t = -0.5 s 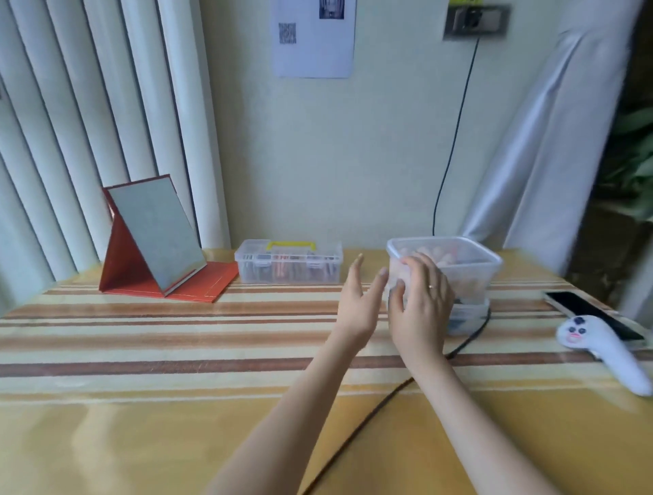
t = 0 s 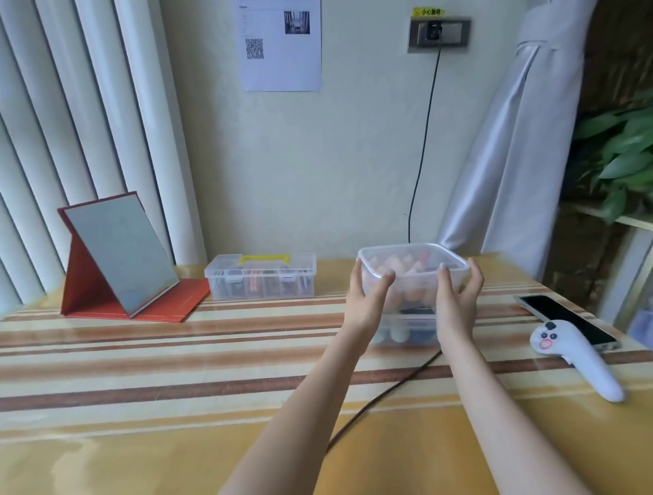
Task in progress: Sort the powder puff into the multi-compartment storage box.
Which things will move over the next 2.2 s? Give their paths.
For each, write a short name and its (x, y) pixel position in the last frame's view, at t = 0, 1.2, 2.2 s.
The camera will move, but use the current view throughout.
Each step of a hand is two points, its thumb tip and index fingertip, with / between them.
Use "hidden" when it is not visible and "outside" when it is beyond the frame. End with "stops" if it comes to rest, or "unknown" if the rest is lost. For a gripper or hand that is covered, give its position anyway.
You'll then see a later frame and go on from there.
clear lidded box of pink powder puffs: (413, 276) (217, 266) (307, 300)
clear lidded box of blue and green powder puffs: (408, 327) (217, 312) (212, 305)
left hand: (394, 269)/(361, 256) (169, 261)/(181, 255) (275, 311)/(279, 293)
right hand: (443, 265)/(466, 258) (243, 257)/(263, 251) (347, 295)/(358, 287)

